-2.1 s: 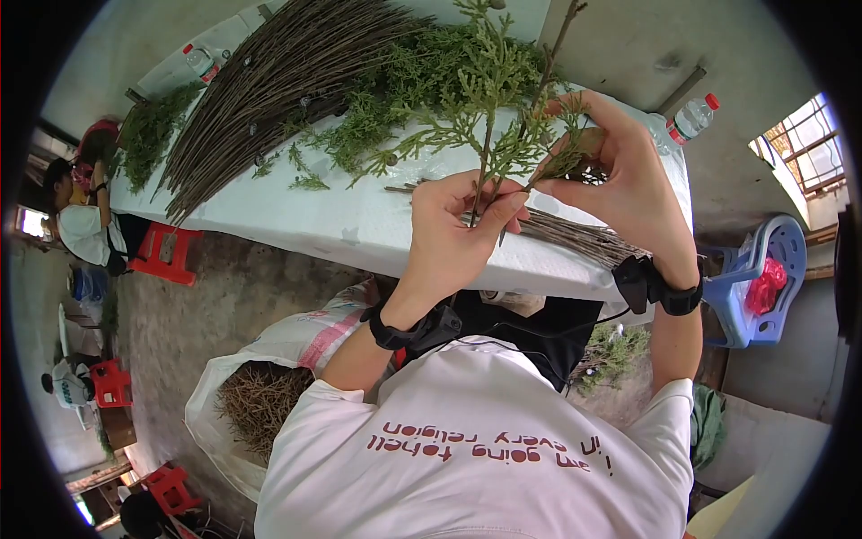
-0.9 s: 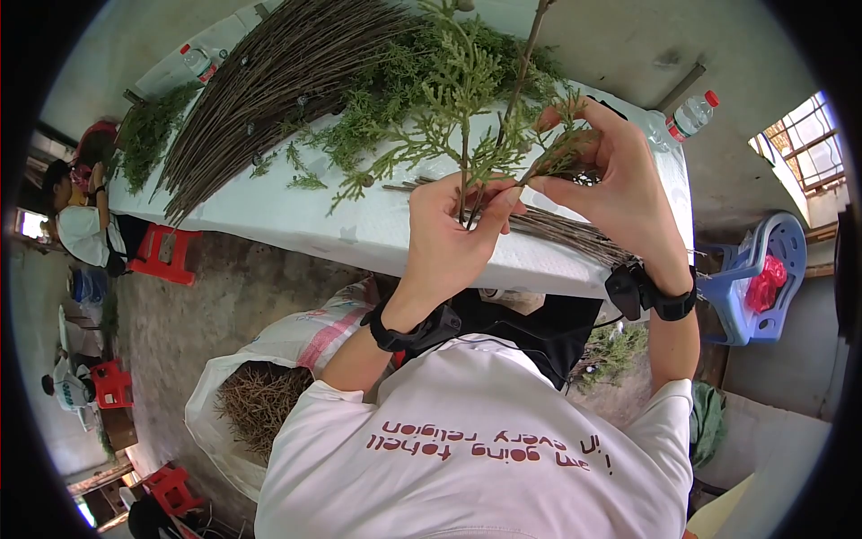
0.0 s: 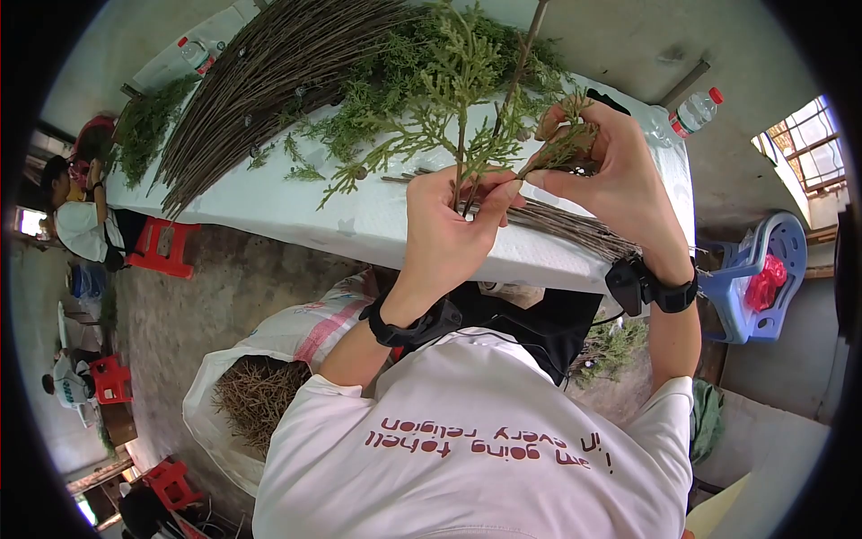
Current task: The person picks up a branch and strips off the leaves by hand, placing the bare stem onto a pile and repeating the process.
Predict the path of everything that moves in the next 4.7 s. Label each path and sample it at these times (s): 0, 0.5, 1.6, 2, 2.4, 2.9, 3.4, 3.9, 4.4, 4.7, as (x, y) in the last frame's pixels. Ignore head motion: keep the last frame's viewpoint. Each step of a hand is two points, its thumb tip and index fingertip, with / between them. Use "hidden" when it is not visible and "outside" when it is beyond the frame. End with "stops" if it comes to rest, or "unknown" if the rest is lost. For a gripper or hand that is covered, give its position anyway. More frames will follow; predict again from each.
branch with green cypress sprigs: (474, 175) (470, 174) (550, 172) (697, 293) (681, 375) (597, 360) hidden hidden hidden hidden
brown forked stem: hidden hidden hidden hidden hidden hidden hidden (591, 190) (549, 135) (549, 85)
left hand: (511, 185)/(516, 185) (505, 186)/(510, 185) (564, 191)/(571, 183) (688, 255)/(697, 236) (588, 229)/(591, 231) (509, 173)/(513, 167) (522, 201)/(522, 192) (520, 172)/(520, 168) (453, 105)/(457, 101) (424, 97)/(429, 95)
right hand: (542, 174)/(548, 135) (536, 183)/(537, 139) (534, 263)/(534, 243) (685, 299)/(684, 291) (673, 370)/(670, 367) (592, 379)/(596, 378) (667, 312)/(668, 307) (650, 288)/(651, 280) (641, 264)/(648, 248) (642, 265)/(650, 250)

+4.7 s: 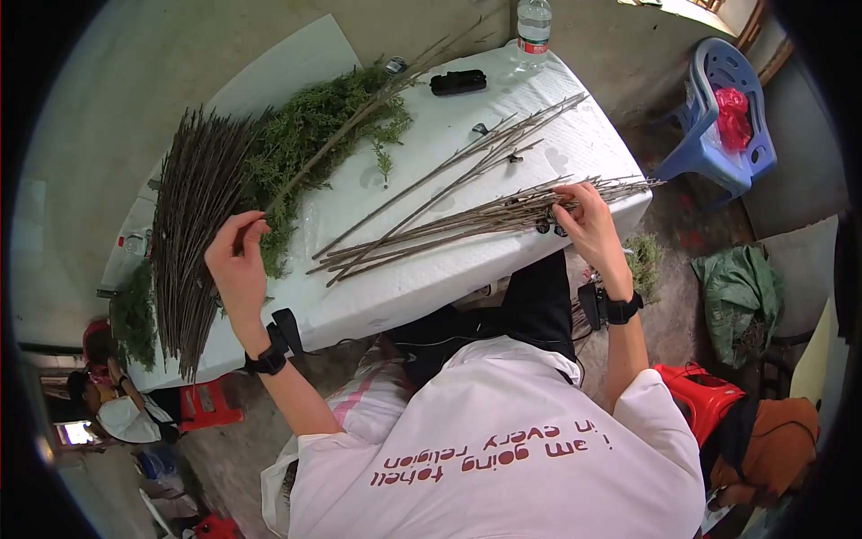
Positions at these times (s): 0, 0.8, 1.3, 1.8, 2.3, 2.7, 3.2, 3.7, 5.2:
brown forked stem: (343, 132) (527, 205) (375, 245) (319, 277) (326, 270) (393, 266) (393, 260) (394, 259) (335, 281)
green cypress sprig: (384, 162) (384, 162) (384, 162) (384, 162) (377, 145) (420, 144) (421, 157) (416, 169) (294, 182)
left hand: (260, 222)/(263, 217) (411, 257)/(408, 224) (321, 234)/(321, 209) (280, 249)/(288, 224) (306, 248)/(316, 228) (387, 245)/(402, 235) (391, 248)/(404, 240) (394, 254)/(402, 244) (322, 252)/(335, 231)
right hand: (558, 207)/(559, 186) (497, 241)/(492, 237) (432, 290)/(432, 283) (383, 172)/(394, 157) (382, 171)/(382, 171) (393, 169)/(384, 172) (401, 186)/(389, 186) (390, 203)/(387, 200) (355, 180)/(350, 172)

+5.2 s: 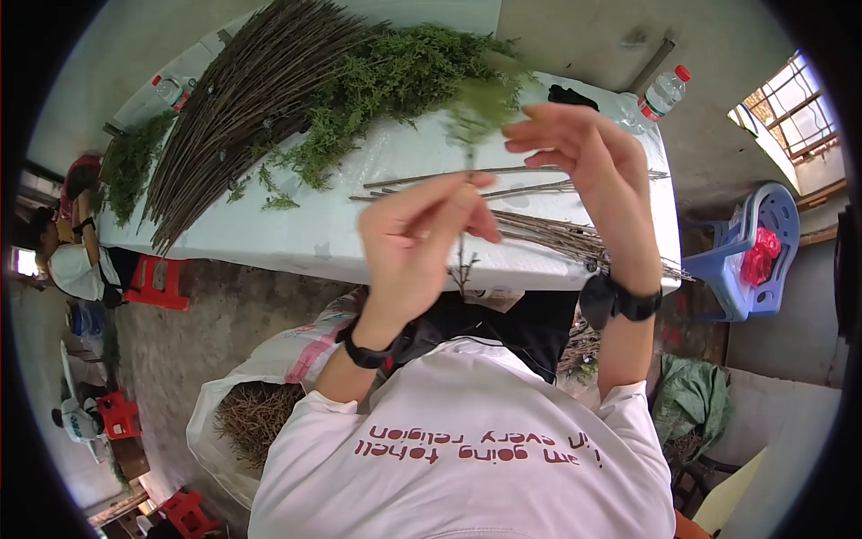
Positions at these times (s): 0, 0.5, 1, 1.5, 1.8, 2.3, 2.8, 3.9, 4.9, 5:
brown forked stem: (463, 229) (380, 208) (446, 211) (471, 205) (486, 212) (489, 227) (494, 216) stops
green cypress sprig: (482, 108) (250, 13) (413, 54) (492, 69) (520, 74) (519, 84) (538, 114) (579, 144) (563, 142) (563, 141)
green cypress sprig: hidden (493, 103) (505, 128) (518, 142) (539, 145) (589, 142) (585, 143) (576, 154) (567, 155) (568, 155)
left hand: (471, 194)/(489, 181) (330, 148)/(376, 135) (426, 156)/(442, 185) (476, 174)/(498, 173) (490, 177)/(516, 182) (492, 185)/(513, 187) (498, 190)/(505, 177) (512, 196)/(515, 182) (506, 190)/(504, 195) (505, 190)/(502, 195)
right hand: (535, 147)/(525, 135) (491, 115)/(499, 107) (522, 128)/(515, 130) (547, 153)/(535, 142) (547, 178)/(540, 160) (571, 178)/(579, 149) (553, 179)/(577, 153) (542, 186)/(572, 161) (527, 188)/(551, 179) (525, 188)/(549, 179)

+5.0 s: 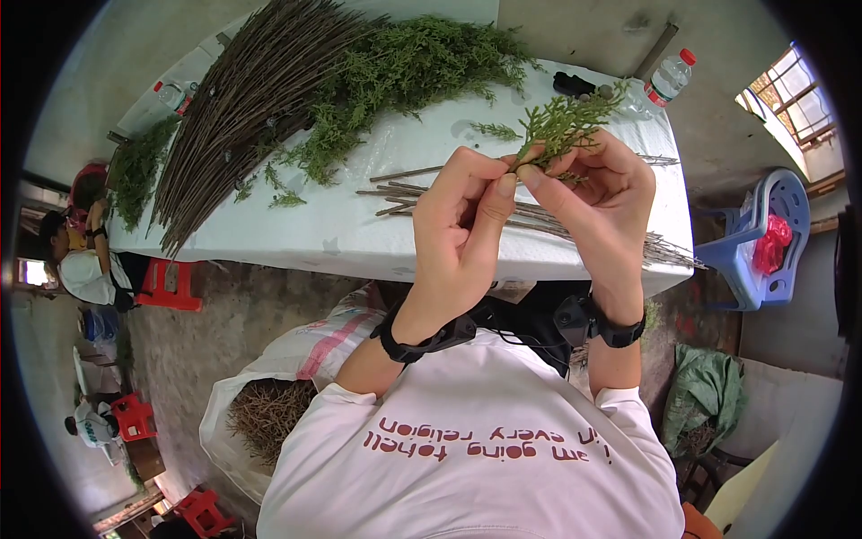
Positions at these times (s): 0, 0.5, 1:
brown forked stem: (496, 202) (457, 219) (459, 192)
green cypress sprig: (563, 121) (469, 69) (429, 23)
green cypress sprig: (572, 139) (498, 91) (480, 41)
left hand: (509, 177)/(507, 182) (464, 155)/(463, 152) (460, 160)/(436, 107)
right hand: (530, 174)/(554, 164) (507, 197)/(521, 163) (470, 231)/(473, 221)

